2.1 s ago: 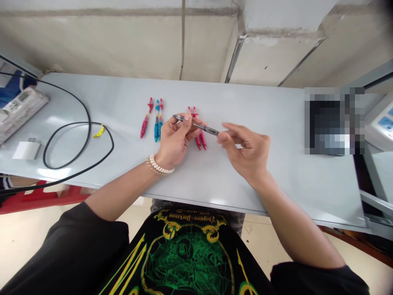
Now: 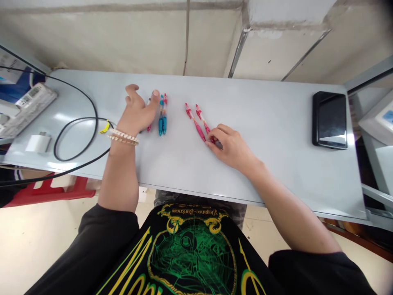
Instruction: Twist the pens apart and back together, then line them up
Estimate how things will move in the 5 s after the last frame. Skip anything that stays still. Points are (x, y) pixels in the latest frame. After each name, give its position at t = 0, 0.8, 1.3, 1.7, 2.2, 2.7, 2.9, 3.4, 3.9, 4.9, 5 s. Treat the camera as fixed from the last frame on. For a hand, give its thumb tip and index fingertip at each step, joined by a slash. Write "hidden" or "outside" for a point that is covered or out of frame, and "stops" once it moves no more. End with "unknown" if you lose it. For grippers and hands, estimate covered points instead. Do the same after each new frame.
black gel pen: hidden (156, 104) (155, 114) stops
pink gel pen: (204, 122) (211, 105) (208, 103) (200, 114) (203, 117) (206, 117) (206, 118) (225, 117) (207, 120) (202, 117) (204, 117)
pink gel pen: (196, 123) (196, 123) (207, 130) stops
right hand: (209, 142)/(208, 142) (221, 123)/(218, 121) (221, 122)/(218, 120) (221, 124)/(214, 124) (221, 128)/(214, 124) (219, 125)/(218, 124) (219, 127)/(216, 129) (231, 120)/(220, 120) (223, 130)/(212, 124) (222, 128)/(217, 124) (221, 129)/(218, 122)

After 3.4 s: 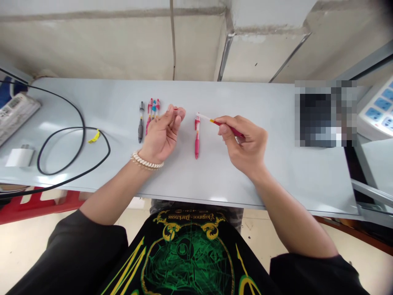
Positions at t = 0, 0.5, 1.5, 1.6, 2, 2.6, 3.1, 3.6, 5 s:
pink gel pen: (215, 122) (197, 126) (192, 122) (193, 123) (194, 124) (175, 124) (120, 114) hidden (135, 121)
pink gel pen: (197, 136) (197, 136) (197, 136) (197, 136) (197, 136) (197, 136) (197, 136) (198, 133) (190, 126)
left hand: (174, 104)/(176, 112) (190, 114)/(187, 117) (187, 112)/(185, 117) (188, 112)/(185, 118) (189, 112)/(185, 118) (166, 92)/(173, 106) (76, 66)/(109, 87) (142, 97)/(127, 94) (190, 112)/(186, 123)
right hand: (220, 125)/(210, 125) (213, 135)/(202, 130) (212, 134)/(207, 130) (211, 134)/(208, 127) (211, 134)/(206, 129) (198, 144)/(198, 137) (198, 150)/(195, 143) (202, 150)/(200, 151) (206, 133)/(203, 128)

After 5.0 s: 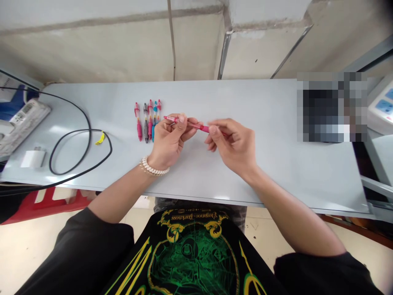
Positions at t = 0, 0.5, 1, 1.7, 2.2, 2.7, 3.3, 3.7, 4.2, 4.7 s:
pink gel pen: (189, 125) (189, 125) (190, 125) (197, 130) (197, 130) (192, 125) (190, 126) (187, 127) (159, 130) hidden
left hand: (189, 111)/(186, 122) (189, 110)/(186, 121) (184, 107)/(184, 118) (189, 111)/(189, 120) (195, 114)/(193, 124) (188, 109)/(187, 120) (189, 109)/(188, 120) (186, 109)/(185, 121) (133, 90)/(155, 114) unknown
right hand: (206, 132)/(203, 127) (208, 129)/(206, 130) (211, 132)/(200, 131) (209, 135)/(202, 127) (208, 135)/(203, 136) (206, 133)/(205, 130) (204, 133)/(204, 132) (201, 130)/(201, 145) (203, 130)/(204, 135) (201, 136)/(203, 139)

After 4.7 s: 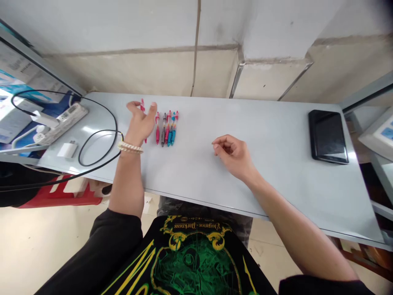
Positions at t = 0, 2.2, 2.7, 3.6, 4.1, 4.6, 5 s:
black gel pen: (164, 129) hidden hidden hidden hidden (207, 148) (211, 142)
blue gel pen: (171, 129) (211, 155) (199, 146) (199, 134) (206, 140) (209, 145) (216, 141)
blue pen with pink top: (175, 129) hidden hidden hidden (209, 139) (212, 145) (218, 138)

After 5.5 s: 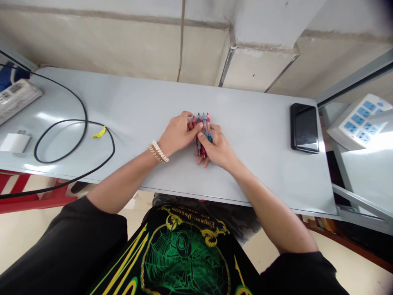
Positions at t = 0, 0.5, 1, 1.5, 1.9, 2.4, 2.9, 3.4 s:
blue gel pen: (206, 129) (212, 131) (218, 134) (211, 140) (220, 137) (218, 137) (214, 140) (214, 140)
blue pen with pink top: (209, 127) (213, 129) (217, 128) (211, 128) (221, 129) (215, 133) (212, 140) (212, 140)
pink gel pen: hidden hidden hidden (201, 133) (203, 131) (195, 139) stops
left hand: (202, 124)/(195, 119) (206, 131)/(199, 123) (208, 132)/(202, 123) (209, 117)/(205, 129) (198, 121)/(191, 131) (191, 126)/(181, 131) (194, 138)/(189, 132) (213, 164)/(208, 138)
right hand: (194, 131)/(203, 129) (205, 138)/(211, 137) (210, 139)/(216, 141) (201, 136)/(208, 142) (213, 134)/(218, 143) (213, 138)/(214, 142) (215, 138)/(219, 136) (215, 146)/(212, 139)

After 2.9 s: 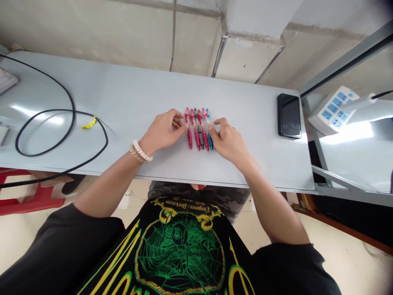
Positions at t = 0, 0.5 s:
left hand: (189, 127)/(185, 122) (209, 152)/(203, 127)

